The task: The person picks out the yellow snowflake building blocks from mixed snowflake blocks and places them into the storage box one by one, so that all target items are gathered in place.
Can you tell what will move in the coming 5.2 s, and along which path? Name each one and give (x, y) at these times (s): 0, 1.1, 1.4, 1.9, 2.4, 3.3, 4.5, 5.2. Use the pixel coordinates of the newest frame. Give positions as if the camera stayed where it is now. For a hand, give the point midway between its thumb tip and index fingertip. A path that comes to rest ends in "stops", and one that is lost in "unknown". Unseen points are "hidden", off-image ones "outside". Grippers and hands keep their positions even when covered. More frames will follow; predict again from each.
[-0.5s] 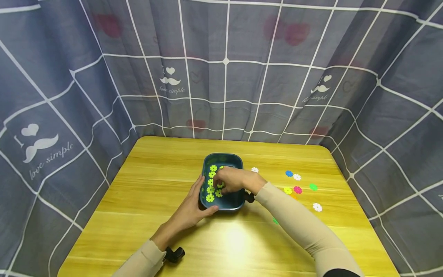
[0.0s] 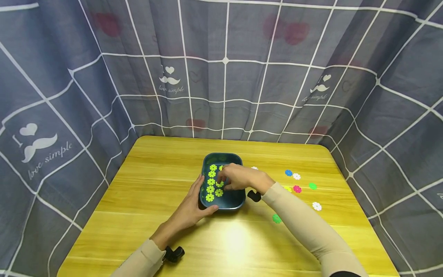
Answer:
right hand: (220, 188) (242, 183) (250, 184) (262, 187) (272, 190) (284, 193) stops

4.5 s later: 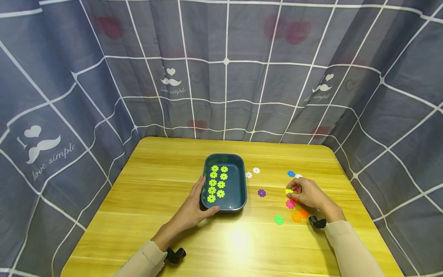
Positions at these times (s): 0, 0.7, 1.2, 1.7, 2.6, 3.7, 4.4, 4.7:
yellow snowflake block: (289, 192) (289, 191) (288, 191) (286, 191) (278, 191) (264, 191) (253, 190) (248, 191)
right hand: (287, 195) (287, 195) (286, 195) (283, 195) (276, 195) (263, 194) (252, 193) (247, 193)

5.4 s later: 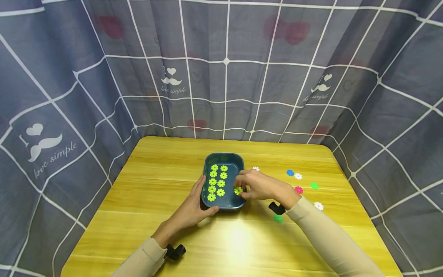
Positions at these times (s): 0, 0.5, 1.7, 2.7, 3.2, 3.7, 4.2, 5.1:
yellow snowflake block: (238, 191) (234, 191) (224, 193) (220, 196) (220, 197) (221, 201) stops
right hand: (236, 194) (231, 195) (221, 197) (218, 200) (217, 201) (218, 200) (218, 200) (218, 195)

